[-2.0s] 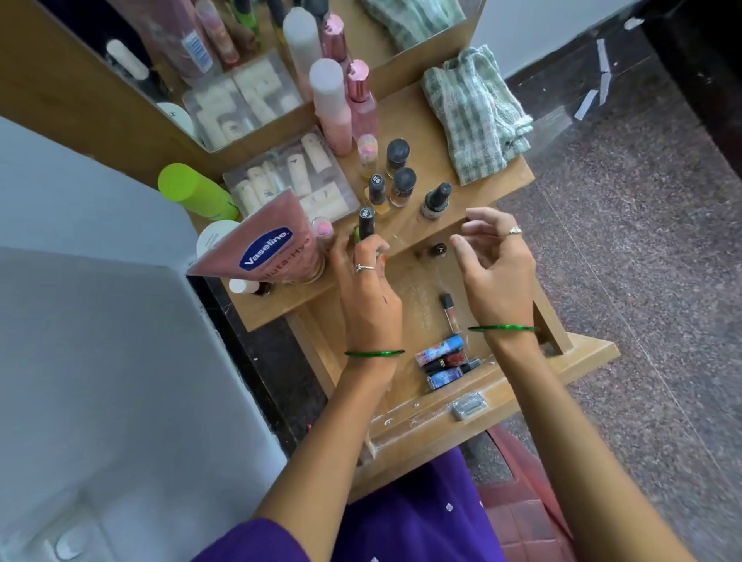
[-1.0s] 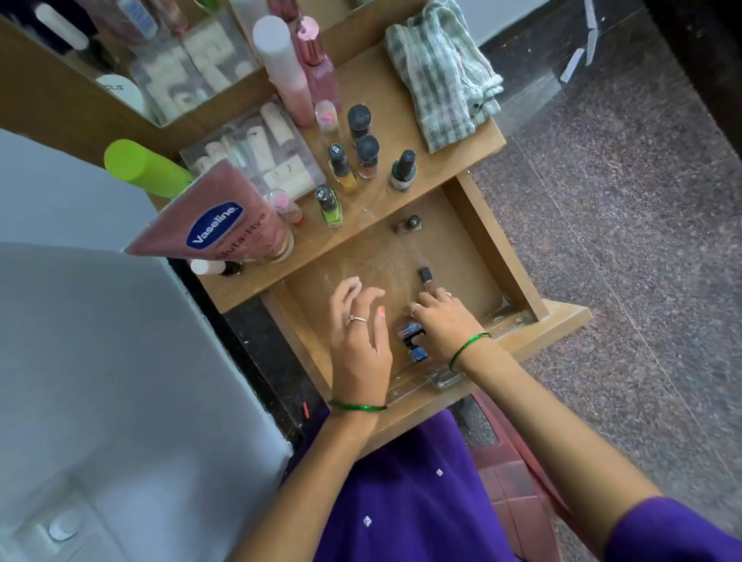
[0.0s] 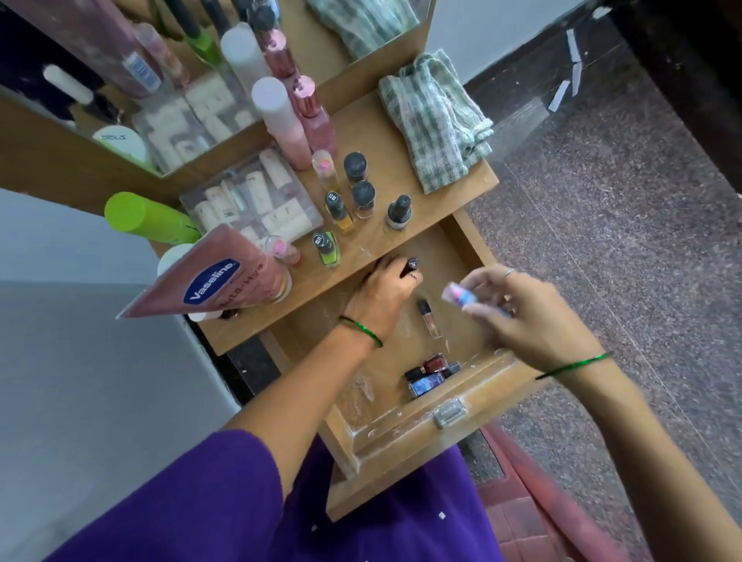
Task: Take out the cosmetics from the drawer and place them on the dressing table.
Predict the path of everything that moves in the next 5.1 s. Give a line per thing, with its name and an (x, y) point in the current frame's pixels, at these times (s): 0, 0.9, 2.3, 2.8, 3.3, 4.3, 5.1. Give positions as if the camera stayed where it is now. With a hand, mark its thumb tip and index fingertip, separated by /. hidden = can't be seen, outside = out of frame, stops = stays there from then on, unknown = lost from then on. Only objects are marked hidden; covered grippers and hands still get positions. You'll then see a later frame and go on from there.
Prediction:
clear beige nail polish bottle: (408, 269) (358, 244) (372, 228) stops
blue and pink lip balm tube: (464, 298) (432, 204) (421, 195) stops
peach lip gloss with black cap: (429, 319) (429, 319) (429, 319) (429, 322) (474, 324) (497, 275) (522, 226)
dark red nail polish bottle: (427, 369) (427, 369) (427, 369) (427, 369) (433, 371) (357, 66) (364, 92)
left hand: (396, 284)/(410, 282) (366, 261)/(383, 242) (357, 292)/(385, 274) (417, 386)/(419, 361) (433, 378)/(420, 360) (391, 74)/(369, 72) (351, 67)/(359, 52)
right hand: (462, 308)/(457, 296) (427, 216)/(436, 189) (432, 316)/(441, 295) (425, 323)/(427, 301) (470, 321)/(479, 297) (482, 278)/(492, 237) (508, 234)/(512, 211)

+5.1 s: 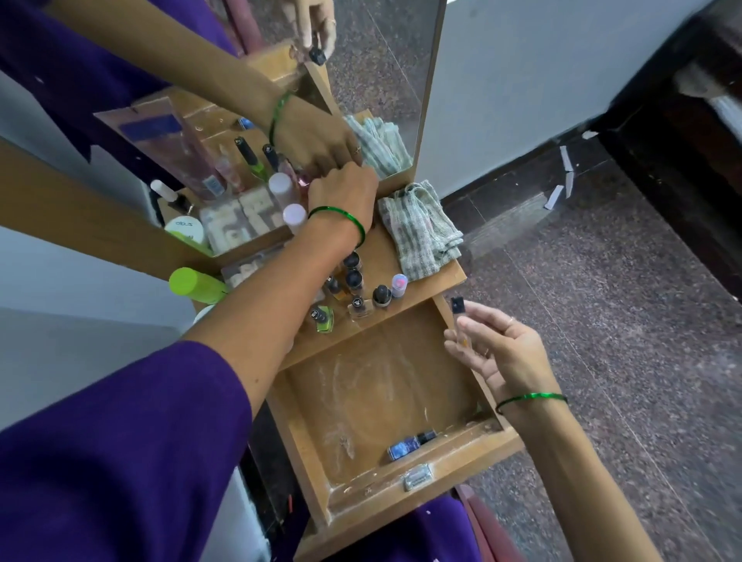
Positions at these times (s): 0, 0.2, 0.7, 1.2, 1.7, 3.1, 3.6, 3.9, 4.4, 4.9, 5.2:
peach lip gloss with black cap: (460, 321) (437, 277) (385, 229) (394, 233) (361, 235) stops
small dark blue spray bottle: (409, 445) (409, 445) (409, 445) (409, 445) (409, 445) (420, 439) (417, 443) (407, 409) (389, 283) (366, 237) (367, 237)
left hand: (354, 196)/(362, 185) (351, 193)/(361, 184) (372, 322)/(378, 315) (370, 359)/(370, 348) (364, 367)/(363, 355) (414, 441)/(400, 434) (413, 442)/(399, 440) (406, 414)/(414, 422) (373, 353)/(370, 321) (342, 387)/(328, 337) (342, 384)/(327, 336)
right hand: (457, 324)/(459, 307) (436, 282)/(433, 266) (384, 237)/(382, 221) (383, 232)/(376, 223) (364, 236)/(355, 231) (490, 330)/(485, 316) (487, 375)/(482, 359) (430, 393)/(434, 386) (372, 275)/(402, 281) (368, 238)/(373, 232) (372, 239)/(375, 232)

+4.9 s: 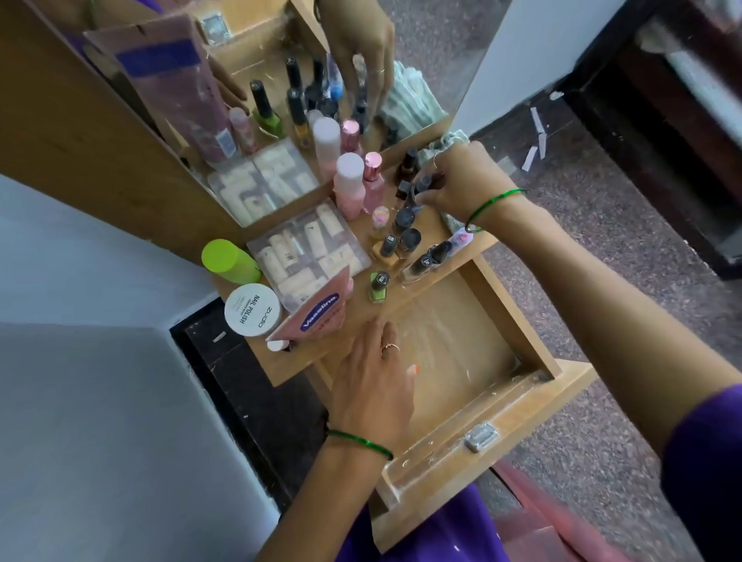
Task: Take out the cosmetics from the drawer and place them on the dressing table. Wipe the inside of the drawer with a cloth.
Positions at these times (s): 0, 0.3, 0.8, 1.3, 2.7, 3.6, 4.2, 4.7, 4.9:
green checked cloth: (444, 148) (444, 148) (444, 148) (471, 169) (445, 313) (424, 314) (363, 358) (363, 378) (359, 380)
left hand: (418, 354)/(390, 304) (414, 352)/(385, 304) (405, 368)/(391, 325) (390, 377)/(384, 348) (402, 437)/(330, 413) (402, 441)/(339, 421) (380, 448)/(339, 422) (372, 446)/(338, 419) (371, 447)/(339, 421)
right hand: (423, 192)/(423, 186) (425, 193)/(425, 185) (454, 172)/(463, 162) (469, 168)/(480, 148) (434, 319)/(455, 280) (402, 322)/(422, 287) (347, 376)/(349, 334) (351, 389)/(333, 355) (353, 391)/(341, 342)

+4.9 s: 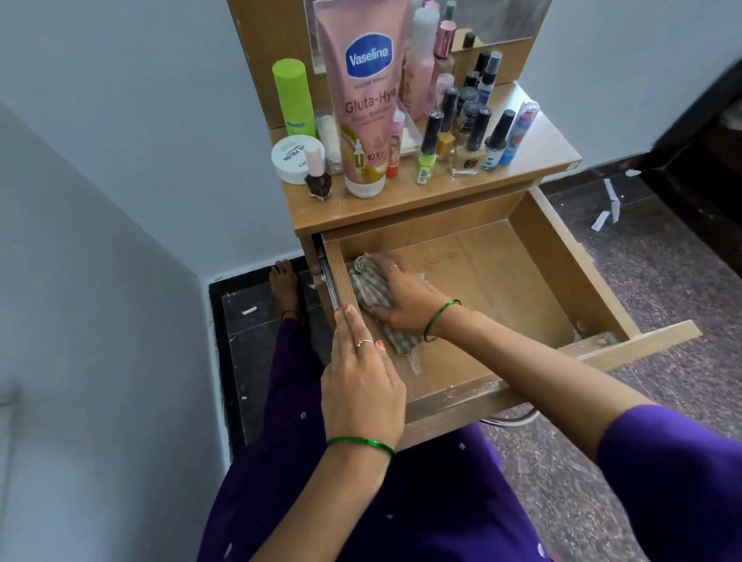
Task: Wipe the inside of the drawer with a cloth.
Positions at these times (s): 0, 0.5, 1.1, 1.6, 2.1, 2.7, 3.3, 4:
green checked cloth: (380, 301) (399, 333) (472, 312) (521, 322) (396, 370) (366, 299) (412, 372) (503, 353)
left hand: (377, 339)/(348, 297) (373, 342)/(346, 298) (374, 342)/(347, 298) (371, 343)/(346, 299) (368, 347)/(345, 300) (362, 355)/(345, 303) (354, 350)/(339, 301) (354, 353)/(335, 303)
right hand: (371, 309)/(371, 255) (379, 342)/(366, 290) (475, 306)/(465, 283) (531, 319)/(527, 277) (381, 345)/(383, 317) (375, 274)/(360, 264) (417, 369)/(385, 364) (514, 341)/(495, 353)

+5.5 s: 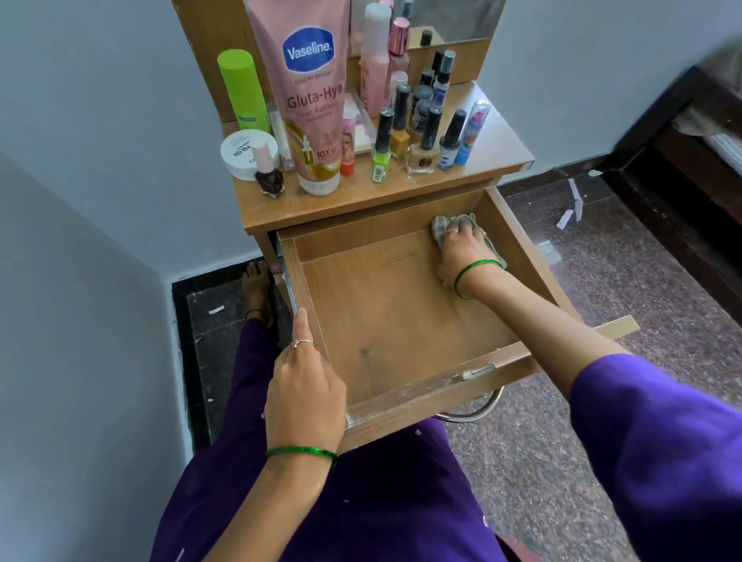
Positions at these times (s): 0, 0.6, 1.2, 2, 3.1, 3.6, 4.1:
green checked cloth: (461, 235) (478, 321) (460, 349) (443, 268) (371, 333) (384, 359) (543, 241)
right hand: (449, 262)/(460, 219) (476, 311)/(487, 294) (435, 316)/(444, 313) (429, 243)/(427, 253) (365, 345)/(329, 331) (376, 381)/(371, 365) (455, 251)/(461, 234)

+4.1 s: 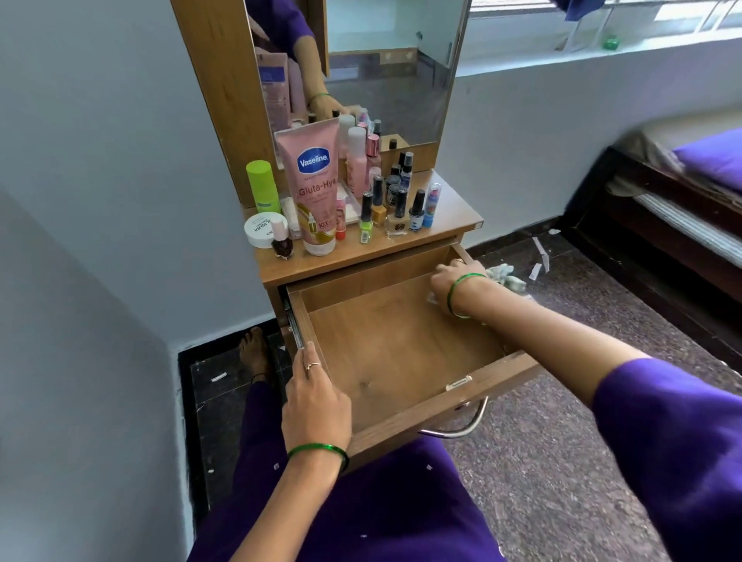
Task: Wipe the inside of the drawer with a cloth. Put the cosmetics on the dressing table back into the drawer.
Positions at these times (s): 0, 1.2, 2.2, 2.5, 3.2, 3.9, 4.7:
green checked cloth: (499, 279) (447, 312) (432, 174) stops
left hand: (318, 380)/(304, 338) (318, 379)/(306, 339) (341, 386)/(322, 357) (331, 418)/(323, 356) (326, 411)/(319, 357) (328, 369)/(303, 326) (326, 371)/(301, 328)
right hand: (431, 293)/(435, 281) (432, 295)/(423, 292) (430, 177)/(437, 160) (426, 182)/(430, 164) (427, 180)/(426, 171) (441, 158)/(440, 155) (335, 154)/(337, 156)

